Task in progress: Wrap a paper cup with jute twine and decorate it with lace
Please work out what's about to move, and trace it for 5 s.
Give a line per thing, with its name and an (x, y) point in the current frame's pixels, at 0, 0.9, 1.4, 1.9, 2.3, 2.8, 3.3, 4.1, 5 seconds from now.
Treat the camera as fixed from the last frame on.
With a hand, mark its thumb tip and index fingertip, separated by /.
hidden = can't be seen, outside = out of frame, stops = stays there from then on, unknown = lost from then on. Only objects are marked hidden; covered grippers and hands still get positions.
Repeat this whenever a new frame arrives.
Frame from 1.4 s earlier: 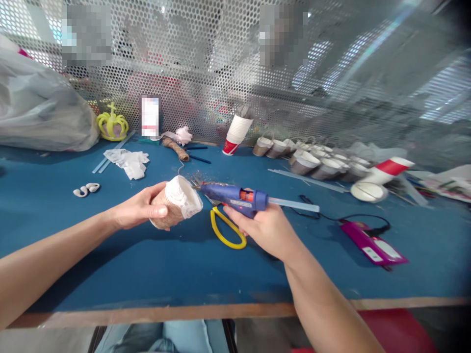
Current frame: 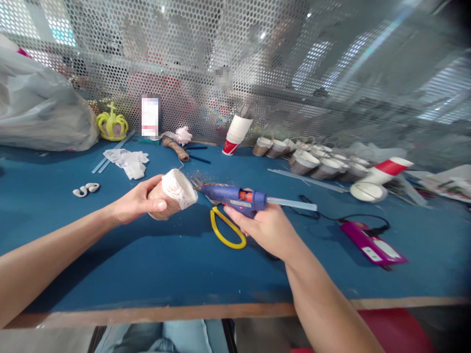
blue hot glue gun: (235, 200) (240, 201) (243, 186) (231, 190) (233, 194) (236, 192) (236, 186) (237, 191) (241, 183)
left hand: (168, 205)/(177, 186) (168, 202)/(175, 183) (157, 195)/(187, 196) (153, 177)/(191, 200) (156, 180)/(186, 203) (157, 181)/(186, 204) (151, 180)/(183, 193) (159, 180)/(180, 196) (159, 200)/(182, 183)
right hand: (228, 209)/(231, 214) (229, 210)/(241, 225) (236, 193)/(229, 205) (227, 197)/(221, 210) (221, 205)/(223, 214) (225, 204)/(226, 211) (232, 193)/(226, 208) (224, 202)/(225, 211) (235, 189)/(228, 203)

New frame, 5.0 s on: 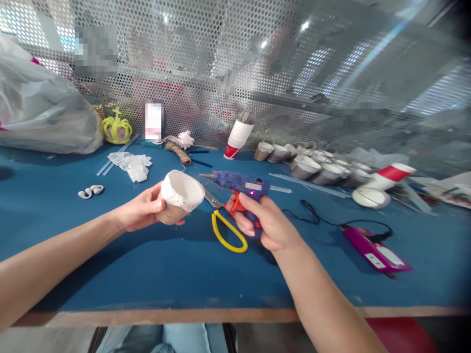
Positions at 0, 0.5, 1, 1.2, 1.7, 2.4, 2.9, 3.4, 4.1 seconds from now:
blue hot glue gun: (243, 187) (228, 193) (230, 198) (236, 195) (237, 190) (230, 194) (233, 194) (239, 195) (230, 201)
left hand: (163, 203)/(185, 187) (164, 205)/(186, 189) (170, 203)/(184, 189) (169, 204)/(186, 192) (169, 211)/(185, 186) (171, 208)/(182, 184) (173, 210)/(183, 188) (178, 205)/(180, 188) (182, 212)/(177, 190)
right hand: (236, 193)/(230, 207) (225, 197)/(218, 210) (219, 207)/(225, 222) (224, 203)/(223, 215) (232, 194)/(226, 208) (219, 200)/(217, 213) (224, 203)/(222, 214) (225, 204)/(233, 220) (220, 209)/(223, 210)

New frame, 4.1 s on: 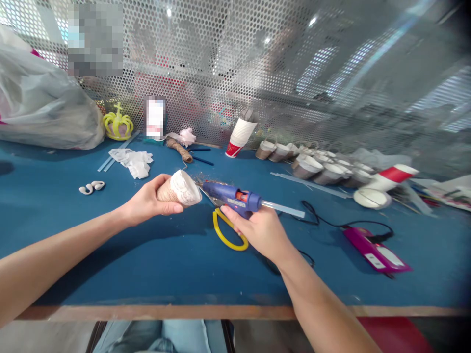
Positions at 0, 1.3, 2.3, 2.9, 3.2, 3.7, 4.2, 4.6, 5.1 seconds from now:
twine-wrapped paper cup with white lace: (179, 190) (175, 185) (172, 182) (181, 192) (182, 192) (181, 192) (181, 196) (181, 198) (181, 193)
blue hot glue gun: (233, 199) (232, 200) (237, 197) (232, 189) (235, 189) (238, 193) (232, 198) (234, 197) (245, 188)
left hand: (184, 209)/(179, 187) (184, 204)/(173, 179) (180, 199)/(171, 175) (175, 207)/(189, 185) (177, 207)/(190, 184) (177, 208)/(188, 184) (181, 211)/(184, 189) (180, 215)/(185, 191) (178, 213)/(184, 184)
right hand: (222, 207)/(225, 208) (223, 209)/(230, 220) (225, 206)/(231, 221) (230, 194)/(224, 208) (228, 195)/(224, 208) (225, 201)/(226, 211) (223, 208)/(234, 223) (224, 209)/(230, 217) (234, 197)/(232, 208)

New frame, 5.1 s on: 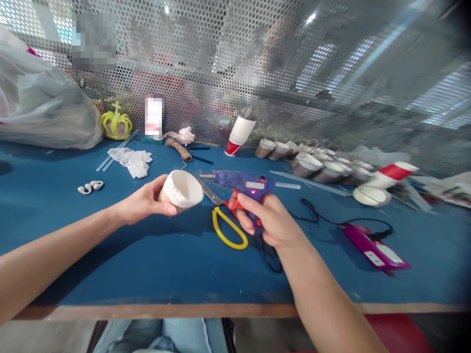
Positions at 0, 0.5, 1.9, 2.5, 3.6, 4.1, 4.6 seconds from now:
blue hot glue gun: (244, 186) (232, 188) (230, 189) (226, 195) (231, 197) stops
left hand: (177, 212)/(184, 183) (179, 206)/(187, 179) (183, 208)/(174, 178) (184, 208)/(173, 181) (183, 207)/(176, 180) (183, 207)/(176, 180) (181, 205)/(173, 176)
right hand: (233, 195)/(232, 207) (226, 195)/(220, 208) (225, 194)/(221, 208) (215, 205)/(230, 226) (221, 205)/(232, 222) (221, 205)/(230, 218) (222, 206)/(227, 215)

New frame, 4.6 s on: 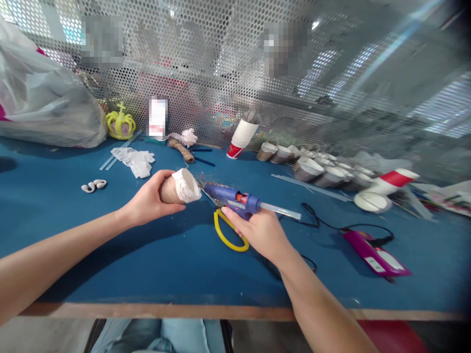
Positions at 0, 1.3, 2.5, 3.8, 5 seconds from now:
blue hot glue gun: (233, 199) (234, 202) (239, 195) (236, 194) (238, 189)
right hand: (224, 208)/(229, 217) (224, 211)/(227, 220) (229, 204)/(239, 224) (224, 201)/(223, 210) (229, 195)/(224, 208)

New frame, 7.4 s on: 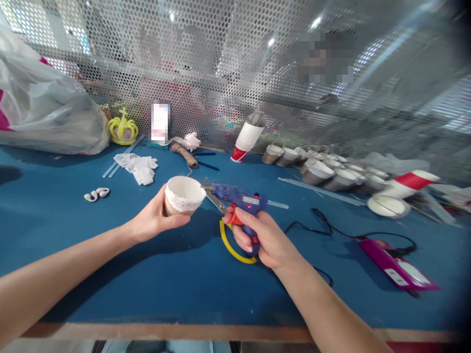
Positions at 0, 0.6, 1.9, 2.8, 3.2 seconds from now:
blue hot glue gun: (241, 202) (237, 209) (239, 201) (233, 209) (233, 208)
left hand: (193, 217)/(187, 188) (190, 217)/(182, 189) (192, 222)/(184, 189) (193, 222)/(178, 191) (192, 224)/(179, 194)
right hand: (233, 206)/(228, 219) (226, 219)/(234, 238) (234, 206)/(227, 217) (219, 218)/(228, 237) (222, 218)/(237, 242)

